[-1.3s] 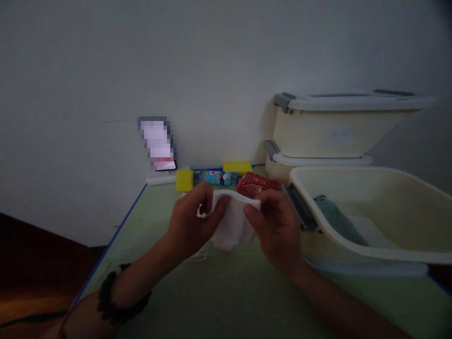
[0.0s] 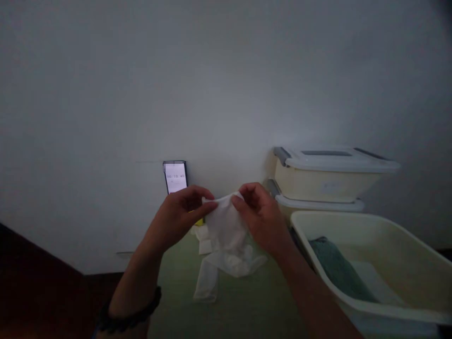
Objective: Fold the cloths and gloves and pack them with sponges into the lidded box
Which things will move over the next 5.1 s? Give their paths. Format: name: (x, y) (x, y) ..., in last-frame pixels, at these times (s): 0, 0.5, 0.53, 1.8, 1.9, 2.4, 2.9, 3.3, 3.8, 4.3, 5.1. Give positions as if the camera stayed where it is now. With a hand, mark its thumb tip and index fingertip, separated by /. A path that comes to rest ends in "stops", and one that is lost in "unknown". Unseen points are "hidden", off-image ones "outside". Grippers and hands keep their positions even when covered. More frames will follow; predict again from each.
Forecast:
white glove: (227, 225) (215, 204) (215, 204) (221, 241) (215, 245) (222, 240) (223, 238) (232, 218) (226, 223) (223, 228) (223, 224)
left hand: (216, 207)/(213, 204) (210, 192)/(201, 191) (211, 193)/(202, 191) (211, 221)/(214, 212) (211, 218)/(213, 210) (220, 216)/(216, 204) (236, 241)/(235, 236) (219, 210)/(214, 204) (225, 215)/(224, 210) (221, 212)/(223, 216) (222, 209)/(223, 205)
right hand: (234, 200)/(239, 199) (229, 193)/(232, 196) (228, 195)/(231, 197) (231, 216)/(224, 206) (231, 215)/(226, 210) (233, 210)/(233, 203) (243, 198)/(244, 184) (236, 208)/(236, 199) (234, 211)/(230, 204) (231, 212)/(229, 206) (233, 209)/(226, 200)

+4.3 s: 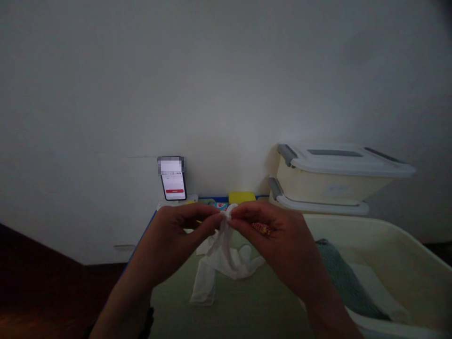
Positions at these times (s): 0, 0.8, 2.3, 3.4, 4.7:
white glove: (223, 241) (223, 236) (229, 248) (266, 232) (263, 218)
left hand: (221, 222)/(222, 225) (222, 219)/(223, 213) (227, 231)/(231, 213) (247, 251)/(252, 237) (259, 252)/(252, 238)
right hand: (233, 224)/(230, 216) (235, 219)/(226, 209) (231, 213)/(236, 209) (301, 185)/(304, 188) (281, 192)/(284, 193)

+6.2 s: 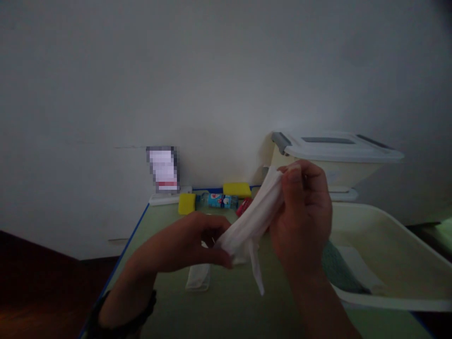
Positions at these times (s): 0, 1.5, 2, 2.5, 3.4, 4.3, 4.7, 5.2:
white glove: (251, 221) (257, 219) (253, 220) (243, 242) (218, 239) (205, 217) (199, 211) (184, 204)
left hand: (235, 267)/(234, 255) (244, 271)/(242, 255) (245, 282)/(252, 249) (248, 260)/(242, 260) (225, 226)/(220, 234) (199, 193)/(207, 193) (201, 187)/(203, 182) (173, 174)/(177, 169)
right hand: (293, 172)/(288, 174) (297, 170)/(305, 173) (279, 175)/(286, 178) (246, 185)/(256, 182) (211, 220)/(217, 204) (207, 222)/(212, 200) (205, 224)/(207, 225) (213, 224)/(211, 224)

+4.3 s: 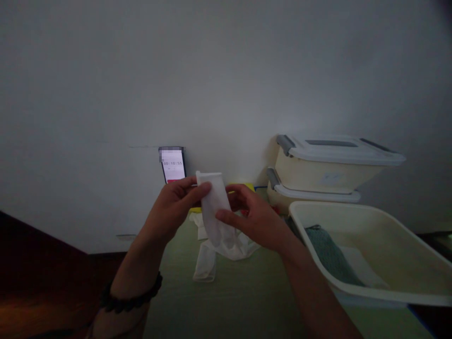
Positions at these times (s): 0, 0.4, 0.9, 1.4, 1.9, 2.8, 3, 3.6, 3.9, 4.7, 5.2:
white glove: (215, 209) (210, 204) (197, 197) (192, 198) (188, 194) (196, 200) (206, 202) (223, 240) (225, 245) (223, 248) (224, 248)
left hand: (212, 187)/(218, 188) (213, 182)/(213, 178) (189, 170)/(191, 166) (182, 167)/(184, 163) (179, 166)/(179, 160) (193, 174)/(196, 169) (213, 185)/(215, 181) (226, 209)/(227, 216) (228, 218)/(222, 228) (220, 232)/(220, 228) (221, 242)/(223, 238)
right hand: (218, 213)/(221, 196) (215, 216)/(216, 217) (222, 215)/(220, 217) (216, 214)/(214, 219) (208, 226)/(209, 220) (220, 226)/(220, 219) (217, 237)/(217, 200) (217, 245)/(215, 245) (227, 242)/(224, 240) (227, 242)/(227, 244) (229, 243)/(226, 236)

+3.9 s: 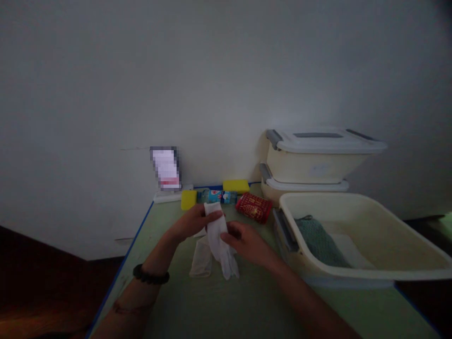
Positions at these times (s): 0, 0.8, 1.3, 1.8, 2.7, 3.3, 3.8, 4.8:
white glove: (220, 240) (218, 244) (219, 244) (222, 254) (221, 257) (219, 248) (221, 241) (217, 226)
left hand: (221, 214)/(217, 225) (215, 229)/(215, 224) (216, 239)/(218, 234) (214, 239)/(216, 242) (213, 241)/(215, 244) (210, 233)/(212, 229) (219, 240)/(219, 234) (214, 228)/(214, 225)
right hand: (221, 237)/(218, 235) (222, 238)/(222, 240) (223, 238)/(221, 232) (230, 237)/(221, 243) (230, 239)/(221, 247) (222, 238)/(219, 232) (226, 231)/(225, 224) (222, 239)/(219, 233)

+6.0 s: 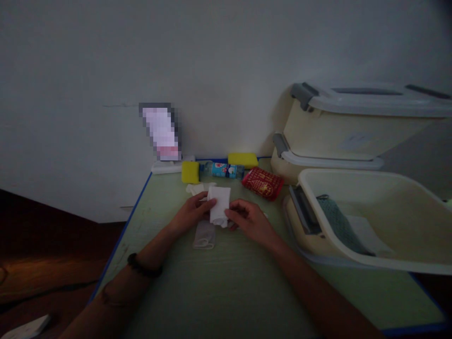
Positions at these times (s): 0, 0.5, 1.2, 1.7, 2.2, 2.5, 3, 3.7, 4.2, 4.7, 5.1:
white glove: (219, 206) (219, 206) (219, 207) (217, 207) (219, 207) (218, 210) (227, 208) (335, 188) (396, 190) (387, 227) (377, 231)
left hand: (218, 201)/(219, 196) (211, 200)/(217, 195) (215, 203)/(221, 196) (218, 209)/(220, 198) (214, 202)/(219, 197) (217, 206)/(223, 201) (226, 220)/(220, 196) (322, 203)/(309, 179) (372, 196)/(370, 173) (353, 195)/(351, 194) (350, 194)/(347, 193)
right hand: (224, 212)/(225, 213) (225, 212)/(225, 212) (224, 216)/(225, 217) (225, 212)/(224, 211) (225, 216)/(227, 213) (225, 213)/(225, 202) (231, 202)/(231, 201) (356, 183)/(339, 166) (406, 178)/(389, 163) (384, 209)/(373, 210) (370, 212)/(364, 214)

